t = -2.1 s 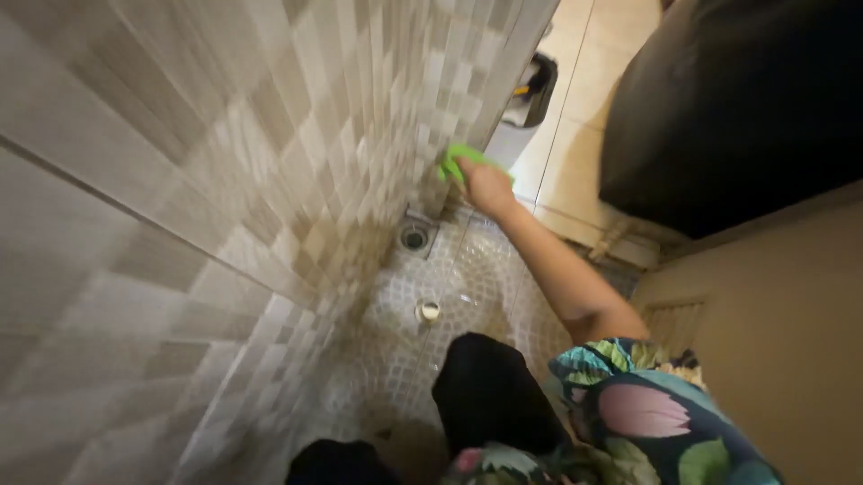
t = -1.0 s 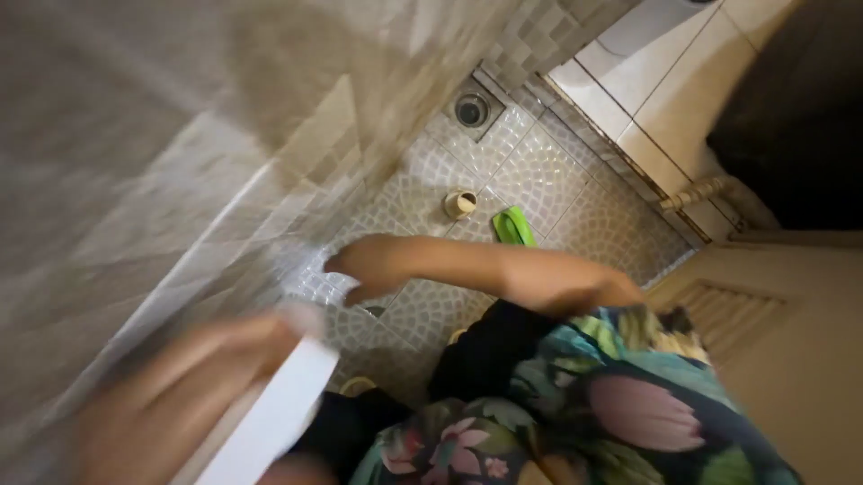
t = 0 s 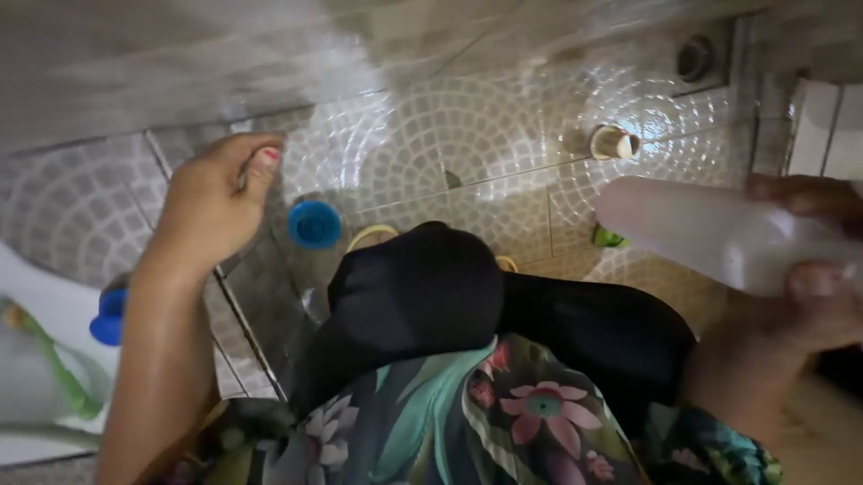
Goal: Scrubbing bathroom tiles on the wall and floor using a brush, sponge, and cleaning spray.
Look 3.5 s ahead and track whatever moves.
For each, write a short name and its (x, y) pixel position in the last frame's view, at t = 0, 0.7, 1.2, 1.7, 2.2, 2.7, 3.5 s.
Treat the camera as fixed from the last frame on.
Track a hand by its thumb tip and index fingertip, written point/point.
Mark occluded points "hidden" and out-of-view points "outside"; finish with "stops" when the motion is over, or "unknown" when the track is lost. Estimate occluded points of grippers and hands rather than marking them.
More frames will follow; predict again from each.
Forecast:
white spray bottle: (735, 236) (806, 257) outside outside hidden outside outside
round blue brush with white bristles: (314, 224) (423, 141) outside outside hidden hidden hidden
left hand: (290, 172)/(292, 155) (427, 182)/(416, 102) outside outside unknown
right hand: (787, 267)/(790, 216) (862, 266)/outside (860, 289)/outside unknown

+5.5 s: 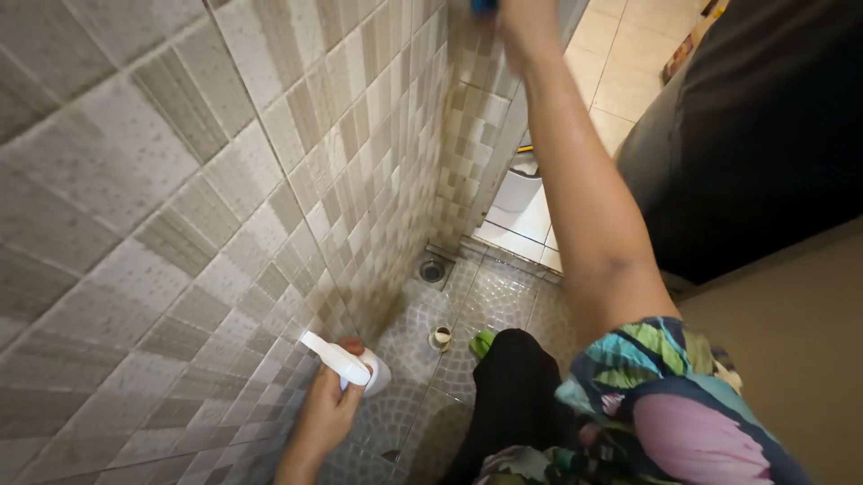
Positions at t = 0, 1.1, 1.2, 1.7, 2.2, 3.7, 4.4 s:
white spray bottle: (351, 365) (368, 380) (370, 376) (367, 388) (370, 373) (369, 380) (375, 377)
round blue brush with white bristles: (483, 5) (447, 102) (440, 162) (411, 173) (400, 175) (410, 197) (403, 179)
left hand: (364, 373)/(358, 350) (395, 380)/(375, 372) (396, 376)/(378, 374) (387, 385)/(378, 384) (388, 374)/(374, 371) (383, 377)/(369, 371) (389, 377)/(378, 367)
right hand: outside (454, 117)/(464, 100) (448, 141)/(457, 125) (418, 180)/(432, 157) (397, 206)/(425, 173) (379, 229)/(404, 187) (385, 187)/(416, 141)

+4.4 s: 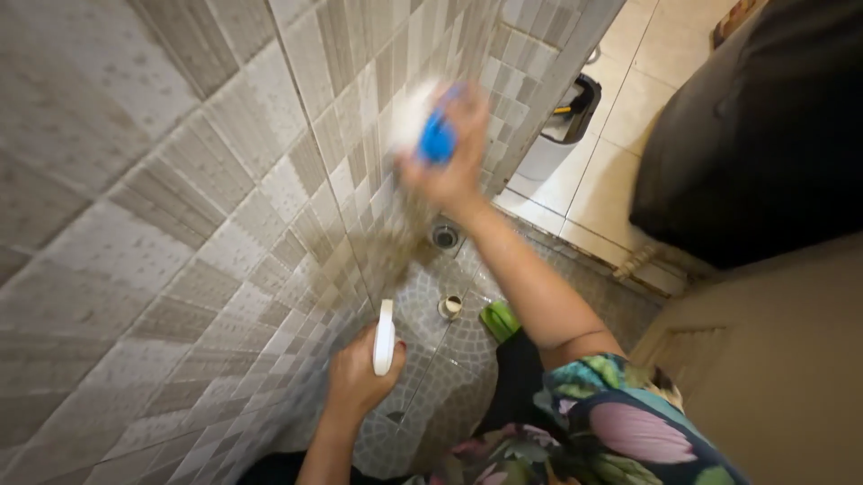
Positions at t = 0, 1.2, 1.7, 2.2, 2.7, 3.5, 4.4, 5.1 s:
white spray bottle: (384, 342) (382, 344) (383, 342) (371, 342) (377, 337) (377, 318) (373, 322) (360, 372)
round blue brush with white bristles: (429, 131) outside (476, 60) (461, 109) (451, 142) (424, 189) (434, 219) (412, 222)
left hand: (399, 343)/(388, 332) (398, 346)/(391, 325) (397, 346)/(390, 322) (384, 347)/(378, 316) (386, 330)/(381, 306) (391, 312)/(384, 303) (393, 303)/(378, 312) (371, 357)/(362, 343)
right hand: (407, 138)/(449, 84) (439, 18)/outside unknown

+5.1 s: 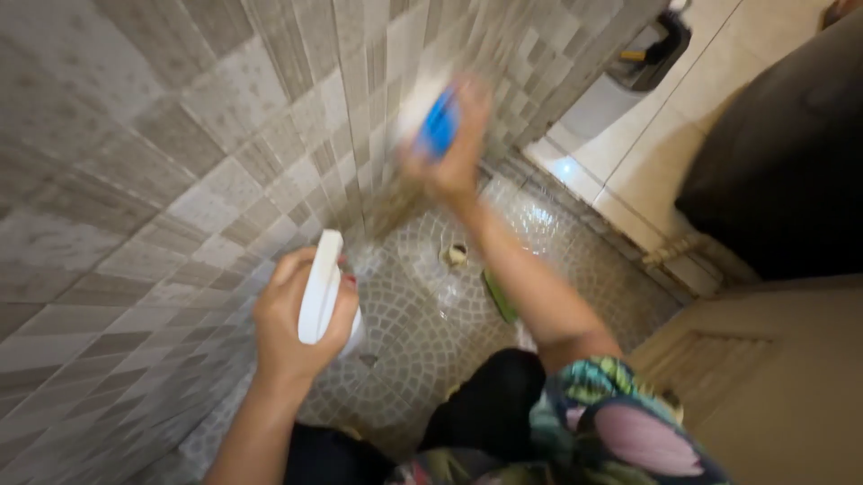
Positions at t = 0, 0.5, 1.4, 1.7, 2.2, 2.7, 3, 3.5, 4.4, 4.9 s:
white spray bottle: (326, 295) (348, 278) (346, 276) (345, 285) (330, 303) (318, 302) (315, 310) (324, 296) (327, 275) (345, 271)
round blue brush with white bristles: (433, 121) (421, 120) (376, 186) (373, 189) (436, 114) (408, 148) (446, 124) (466, 147) (392, 213) (400, 169)
left hand: (345, 280)/(336, 259) (367, 270)/(360, 251) (363, 267)/(356, 248) (363, 278)/(357, 258) (345, 285)/(340, 263) (333, 290)/(331, 269) (333, 293)/(331, 271) (339, 276)/(333, 267) (343, 260)/(336, 249) (361, 260)/(354, 246)
right hand: (398, 134)/(444, 84) (422, 103)/(476, 53) (398, 150)/(455, 106) (386, 170)/(436, 130) (400, 125)/(450, 82) (358, 197)/(390, 159) (402, 155)/(442, 123) (457, 133)/(490, 122) (385, 200)/(410, 192) (391, 176)/(422, 165)

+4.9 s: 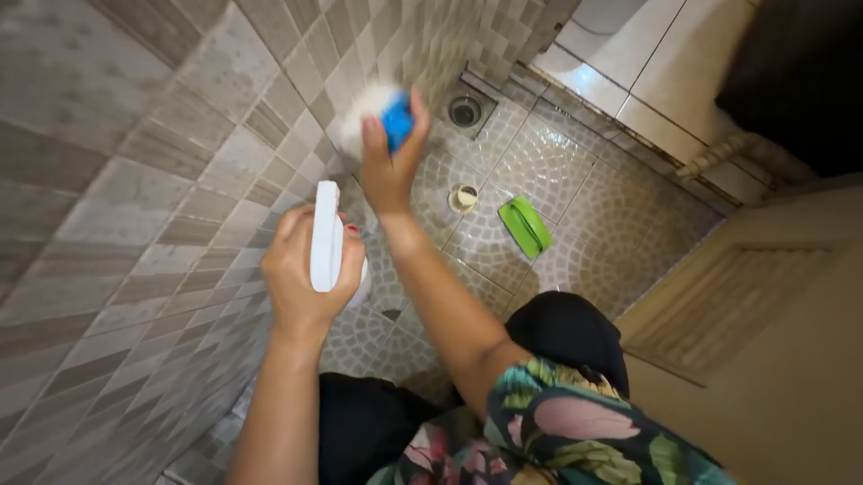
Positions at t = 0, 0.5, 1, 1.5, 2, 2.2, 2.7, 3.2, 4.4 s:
white spray bottle: (333, 249) (354, 247) (356, 234) (381, 196) (391, 121) (375, 166) (374, 177) (373, 181) (420, 118)
round blue brush with white bristles: (386, 119) (406, 82) (421, 114) (422, 105) (478, 78) outside (438, 34) (446, 58) (481, 95)
left hand: (349, 235)/(338, 221) (372, 230)/(362, 217) (377, 220)/(367, 207) (400, 174)/(388, 159) (416, 100)/(398, 111) (398, 140)/(380, 139) (394, 161)/(381, 150) (391, 164)/(379, 154) (450, 87)/(429, 94)
right hand: (377, 128)/(410, 108) (397, 93)/(426, 78) (418, 88)/(439, 84) (433, 67)/(446, 69) (504, 49)/(487, 50) outside (435, 45)/(454, 34) (441, 46)/(457, 39) (481, 71)/(487, 65)

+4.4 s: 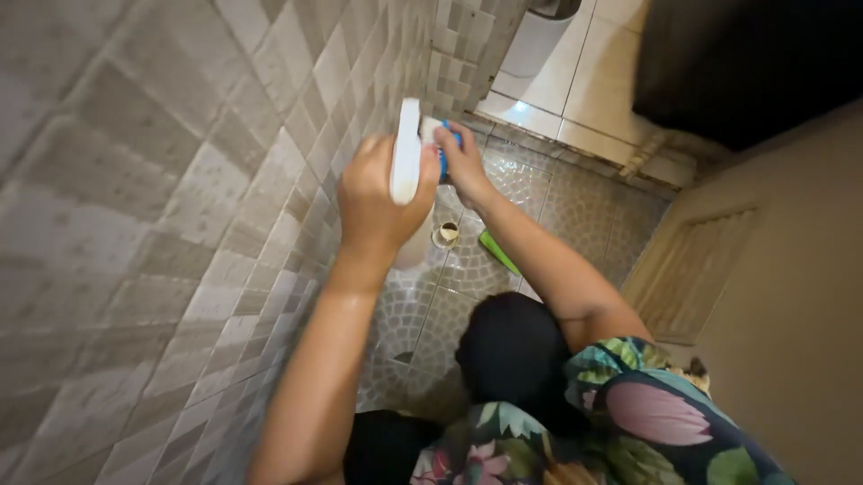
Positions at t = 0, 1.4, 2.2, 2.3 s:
white spray bottle: (409, 175) (425, 99) (411, 145) (412, 156)
round blue brush with white bristles: (442, 145) outside (419, 95) (420, 66)
left hand: (427, 148)/(412, 156) (439, 75)/(424, 80) (423, 119)/(410, 126) (423, 132)/(412, 140)
right hand: (438, 127)/(441, 121) (425, 12)/(438, 6) (417, 82)/(427, 76) (419, 82)/(431, 73)

